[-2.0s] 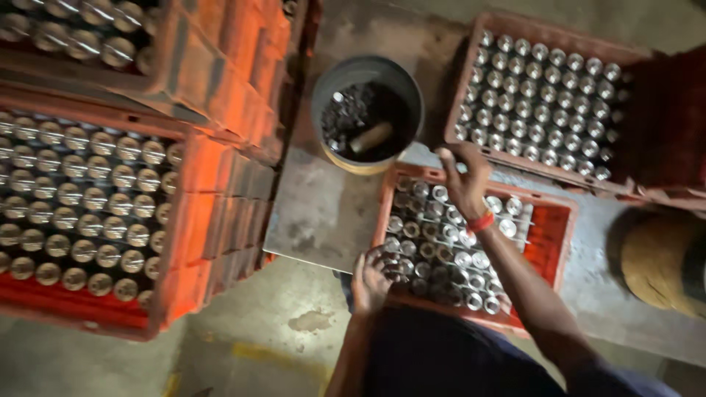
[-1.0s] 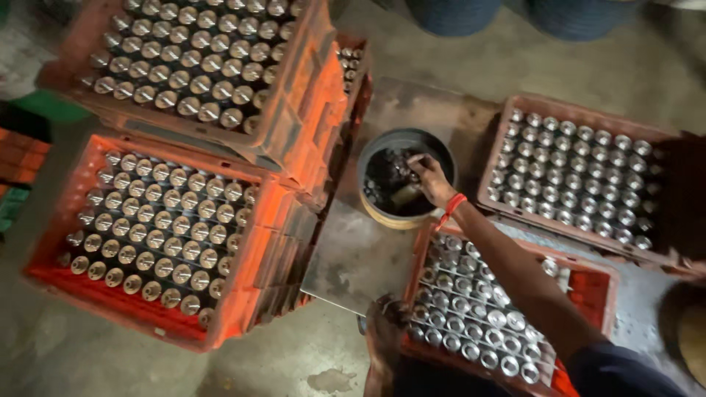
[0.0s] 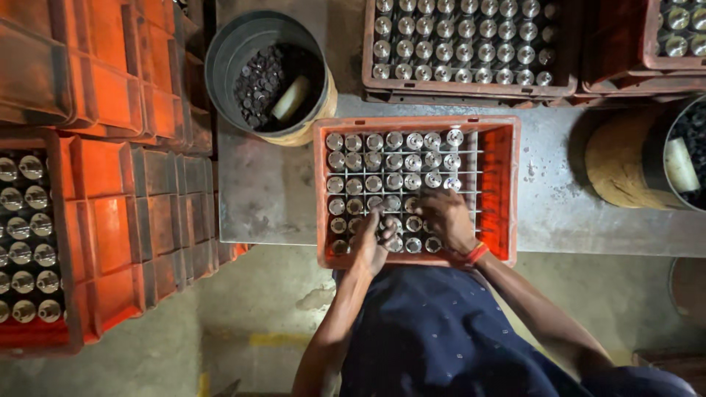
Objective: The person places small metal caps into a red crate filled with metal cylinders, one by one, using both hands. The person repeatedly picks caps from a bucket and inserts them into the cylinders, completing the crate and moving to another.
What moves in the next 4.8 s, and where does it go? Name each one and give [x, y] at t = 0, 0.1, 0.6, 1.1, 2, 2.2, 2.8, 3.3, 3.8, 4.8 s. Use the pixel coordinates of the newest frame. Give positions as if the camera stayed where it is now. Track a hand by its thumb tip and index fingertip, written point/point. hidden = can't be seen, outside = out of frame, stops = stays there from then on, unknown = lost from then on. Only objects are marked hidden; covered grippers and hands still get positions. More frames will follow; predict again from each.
handful of small dark metal caps: [387, 229] [387, 228] [406, 228] [396, 229] [401, 225] [407, 221] [390, 223] [394, 222] [393, 214] [405, 212]
left hand: [377, 211]/[390, 207] [374, 211]/[386, 205] [405, 214]/[411, 212] [393, 209]/[403, 206] [399, 203]/[405, 211] [408, 205]/[411, 206] [381, 203]/[389, 208] [388, 199]/[399, 199] [392, 198]/[398, 191] [409, 202]/[409, 194]
right hand: [418, 206]/[419, 198] [415, 203]/[417, 198] [430, 214]/[428, 204] [431, 207]/[431, 199] [450, 202]/[452, 198] [441, 203]/[440, 195] [416, 179]/[419, 174] [419, 185]/[418, 176] [413, 169]/[413, 159] [425, 203]/[422, 193]

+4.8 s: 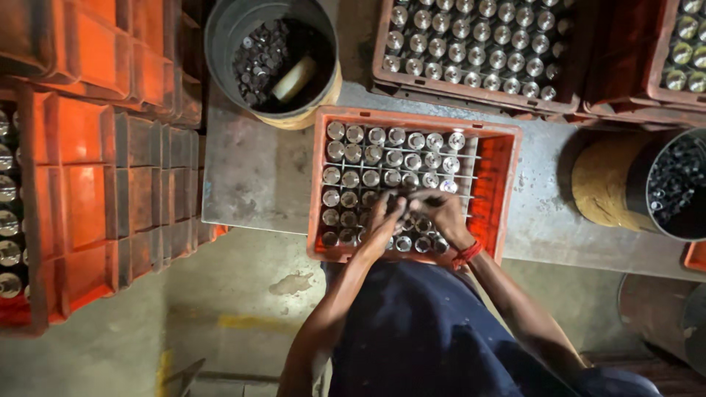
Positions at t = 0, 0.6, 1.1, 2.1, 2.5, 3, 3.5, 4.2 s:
handful of small dark metal caps: [395, 208] [391, 206] [386, 213] [371, 222] hidden hidden hidden hidden
handful of small dark metal caps: hidden hidden hidden hidden hidden hidden [283, 55] [389, 230]
left hand: [400, 199]/[400, 191] [398, 195]/[402, 189] [384, 194]/[386, 189] [371, 204]/[375, 207] [319, 227]/[327, 230] [278, 244]/[288, 240] [295, 223]/[305, 220] [389, 207]/[398, 213]
right hand: [415, 202]/[414, 191] [421, 182]/[422, 176] [428, 154]/[433, 150] [437, 127]/[441, 122] [293, 67]/[290, 48] [276, 83]/[259, 70] [267, 54]/[270, 54] [430, 190]/[434, 185]

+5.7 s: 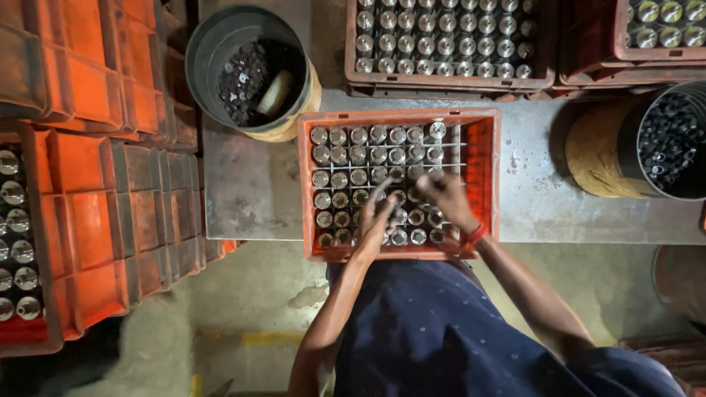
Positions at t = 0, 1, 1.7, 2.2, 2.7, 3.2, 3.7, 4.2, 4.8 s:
cream plastic tapping rod: [275, 94] [275, 94] [275, 94] [342, 131] [404, 166] [467, 239] [463, 207] [458, 164] [459, 114]
handful of small dark metal caps: [383, 212] [372, 216] [311, 88] hidden hidden hidden hidden hidden hidden
left hand: [391, 198]/[391, 185] [362, 200]/[373, 201] [317, 192]/[296, 186] [326, 186]/[308, 185] [330, 183]/[316, 186] [319, 172]/[312, 184] stops
right hand: [420, 177]/[420, 170] [441, 152]/[430, 161] [314, 59]/[294, 69] [269, 101]/[257, 75] [419, 150]/[417, 129] [456, 250]/[476, 240] [453, 220]/[455, 208] [449, 177]/[456, 153] [450, 125]/[462, 96]

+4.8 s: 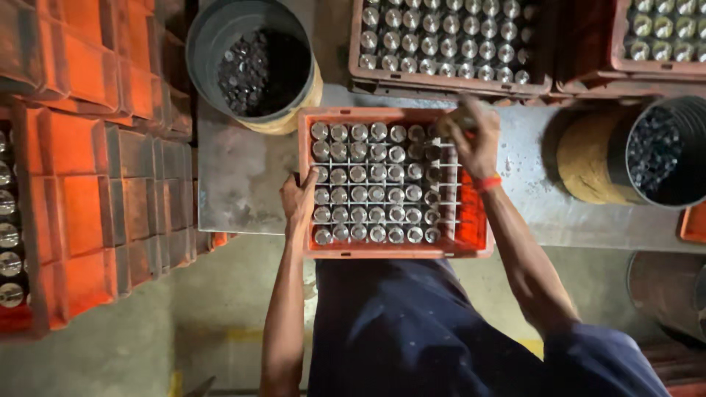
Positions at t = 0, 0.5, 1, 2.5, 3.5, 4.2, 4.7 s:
cream plastic tapping rod: [458, 118] [410, 124] [434, 144] [435, 215] [400, 206] [377, 191] [381, 165]
left hand: [316, 168]/[308, 179] [321, 168]/[312, 180] [323, 166]/[314, 178] [324, 166]/[314, 176] [333, 160]/[323, 172] stops
right hand: [448, 128]/[461, 100] [404, 141]/[406, 114] [432, 149]/[438, 132] [427, 229]/[437, 210] [395, 219]/[393, 198] [383, 205]/[381, 188] [397, 179]/[400, 161]

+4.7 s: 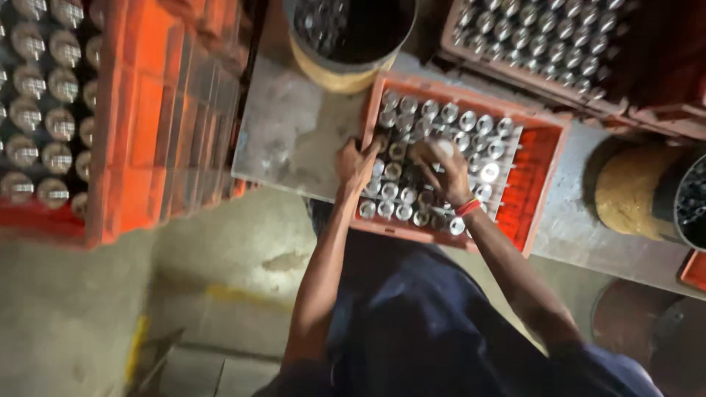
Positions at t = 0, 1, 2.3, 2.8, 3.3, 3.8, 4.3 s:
cream plastic tapping rod: [432, 150] [444, 108] [433, 105] [426, 121] [427, 150] [416, 171] [411, 192]
left hand: [382, 136]/[365, 144] [378, 138]/[364, 146] [371, 128]/[372, 144] [368, 124]/[371, 139] stops
right hand: [442, 168]/[453, 150] [451, 120]/[463, 98] [420, 113]/[431, 93] [413, 126]/[421, 104] [412, 159]/[424, 139] [402, 182]/[410, 161] [399, 209]/[406, 189]

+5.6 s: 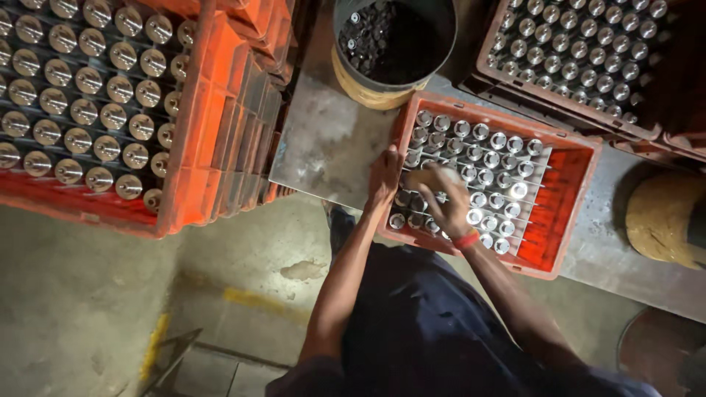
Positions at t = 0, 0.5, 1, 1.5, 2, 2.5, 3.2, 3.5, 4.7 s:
cream plastic tapping rod: [428, 179] [475, 222] [465, 148] [435, 109] [401, 64] stops
left hand: [394, 142]/[402, 157] [388, 144]/[395, 154] [388, 137]/[393, 148] [406, 140]/[397, 146] [418, 154]/[393, 153] [413, 150]/[394, 148] [409, 147]/[394, 142] [406, 145]/[391, 142] [398, 132]/[385, 136]
right hand: [423, 195]/[428, 174] [460, 228]/[469, 209] [443, 154]/[452, 125] [368, 67]/[351, 50] [493, 200]/[505, 193] [488, 212]/[496, 206] [482, 212]/[489, 206] [461, 211]/[472, 201] [501, 225]/[506, 210]

